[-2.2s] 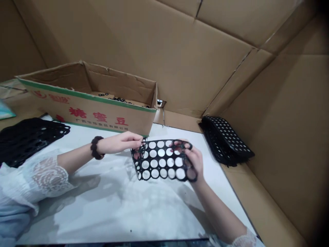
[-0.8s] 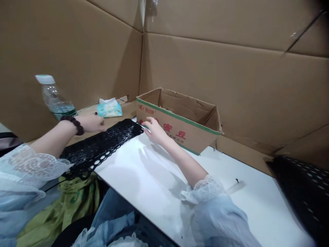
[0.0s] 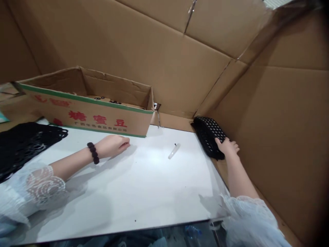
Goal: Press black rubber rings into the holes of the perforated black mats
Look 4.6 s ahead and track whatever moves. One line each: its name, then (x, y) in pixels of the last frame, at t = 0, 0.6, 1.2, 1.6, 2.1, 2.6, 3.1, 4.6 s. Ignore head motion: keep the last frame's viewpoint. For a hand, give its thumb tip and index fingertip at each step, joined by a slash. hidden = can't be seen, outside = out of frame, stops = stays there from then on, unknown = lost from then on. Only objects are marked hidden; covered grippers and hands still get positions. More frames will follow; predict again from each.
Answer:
black perforated mat with small holes: (212, 131) (222, 133) (168, 147) (148, 153) (148, 160) (145, 156) (139, 154) (135, 155)
white pen-shaped tool: (174, 152) (174, 152) hidden hidden hidden (164, 126) (151, 139) (138, 135)
left hand: (129, 144)/(124, 148) (132, 144)/(129, 147) (144, 166)/(148, 145) (130, 160)/(131, 176) (129, 142)/(131, 146) (126, 147)/(129, 147) (123, 147)/(124, 147) (118, 148)/(116, 153)
right hand: (217, 138)/(227, 139) (238, 130)/(239, 136) (200, 124)/(198, 135) (189, 145)/(196, 156) (170, 153)/(165, 150) (168, 132)/(165, 130) (143, 131)/(143, 138) (134, 138)/(131, 137)

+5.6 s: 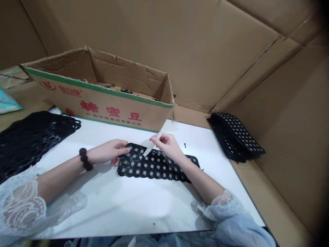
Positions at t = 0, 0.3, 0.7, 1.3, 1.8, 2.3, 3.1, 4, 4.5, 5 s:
black perforated mat with small holes: (157, 165) (156, 165) (156, 167) (157, 168) (157, 169) (157, 168) (164, 163) (164, 165) (163, 165) (166, 162)
white pen-shaped tool: (153, 144) (152, 138) (149, 144) (149, 148) (149, 147) (152, 144) (147, 154) (154, 150) (153, 151) (149, 157)
left hand: (133, 149)/(127, 154) (133, 147)/(126, 154) (131, 148)/(124, 152) (131, 150)/(123, 152) (132, 151)/(126, 152) (132, 149)/(132, 151) (133, 150)/(127, 154) (135, 147)/(133, 153) (134, 148)/(136, 150) (135, 149)/(129, 153)
right hand: (154, 138)/(152, 142) (149, 137)/(147, 139) (143, 144)/(144, 149) (140, 146)/(138, 152) (140, 143)/(138, 152) (145, 140)/(145, 155) (137, 147)/(139, 154) (144, 146)/(148, 156) (143, 148)/(147, 156) (139, 149)/(141, 155)

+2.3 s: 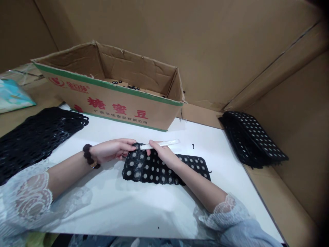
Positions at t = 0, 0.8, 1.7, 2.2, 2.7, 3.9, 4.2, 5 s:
black perforated mat with small holes: (163, 170) (171, 165) (170, 167) (169, 167) (173, 164) (175, 163) stops
white pen-shaped tool: (159, 144) (153, 154) (160, 150) (160, 151) (155, 158) (162, 156) (159, 156) (160, 150)
right hand: (151, 140)/(150, 155) (143, 147)/(145, 153) (150, 146)/(154, 156) (149, 147)/(153, 156) (145, 149)/(147, 154) (152, 151)/(149, 163) (150, 150)/(148, 161) (149, 146)/(150, 157)

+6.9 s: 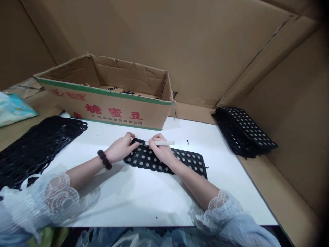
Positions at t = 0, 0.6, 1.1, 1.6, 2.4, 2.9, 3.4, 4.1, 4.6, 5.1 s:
white pen-shaped tool: (159, 143) (159, 144) (160, 144) (159, 141) (156, 144) (157, 145) (156, 147) (161, 146) (157, 153) (153, 156)
left hand: (139, 142)/(136, 138) (135, 141)/(135, 144) (141, 145)/(137, 148) (141, 144)/(141, 148) (142, 144)/(140, 147) (141, 152)/(140, 150) (141, 149)/(140, 150) (142, 149)/(142, 146) (138, 159)/(138, 157) (139, 156)/(137, 157)
right hand: (151, 140)/(150, 149) (151, 140)/(150, 151) (151, 140)/(150, 151) (151, 139)/(150, 150) (147, 140)/(148, 148) (148, 143)/(150, 154) (147, 143)/(148, 154) (151, 145)/(150, 155) (146, 150)/(147, 161) (142, 152)/(144, 162)

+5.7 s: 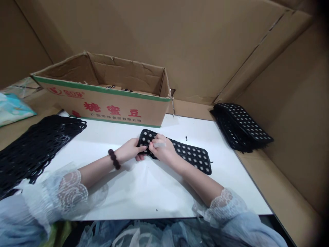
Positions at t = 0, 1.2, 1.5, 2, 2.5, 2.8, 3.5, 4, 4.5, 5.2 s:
white pen-shaped tool: (157, 145) (169, 148) (168, 148) (165, 150) (165, 150) (173, 143) (170, 144) (172, 151) (171, 154) (173, 148)
left hand: (150, 147)/(149, 149) (153, 151)/(145, 157) (150, 151)/(145, 156) (153, 151)/(147, 156) (152, 149)/(143, 156) (154, 149)/(145, 156) (156, 148)/(151, 156) (157, 150)/(152, 157) (155, 153)/(150, 158) (157, 149)/(149, 156)
right hand: (151, 142)/(152, 149) (161, 147)/(162, 154) (158, 147)/(160, 156) (156, 148)/(158, 155) (157, 145)/(158, 153) (164, 142)/(165, 143) (164, 143)/(168, 144) (161, 149)/(165, 154) (159, 150)/(161, 157) (162, 145)/(165, 154)

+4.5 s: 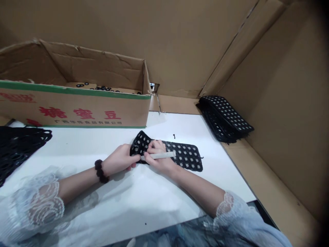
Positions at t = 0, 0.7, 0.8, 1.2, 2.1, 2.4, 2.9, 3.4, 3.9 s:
white pen-shaped tool: (159, 156) (160, 149) (162, 146) (159, 148) (156, 150) (163, 143) (158, 147) (159, 148) (163, 145)
left hand: (141, 158)/(136, 164) (143, 154)/(135, 162) (143, 150)/(136, 159) (138, 149)/(139, 148) (141, 150)/(136, 154) (143, 151)/(137, 153) (142, 151)/(137, 154) (139, 150)/(133, 152) (140, 146)/(134, 153)
right hand: (145, 154)/(149, 161) (148, 147)/(153, 157) (150, 145)/(153, 155) (148, 145)/(152, 155) (147, 146)/(149, 154) (153, 141)/(154, 152) (147, 145)/(149, 155) (149, 144)/(152, 155) (152, 141)/(153, 153)

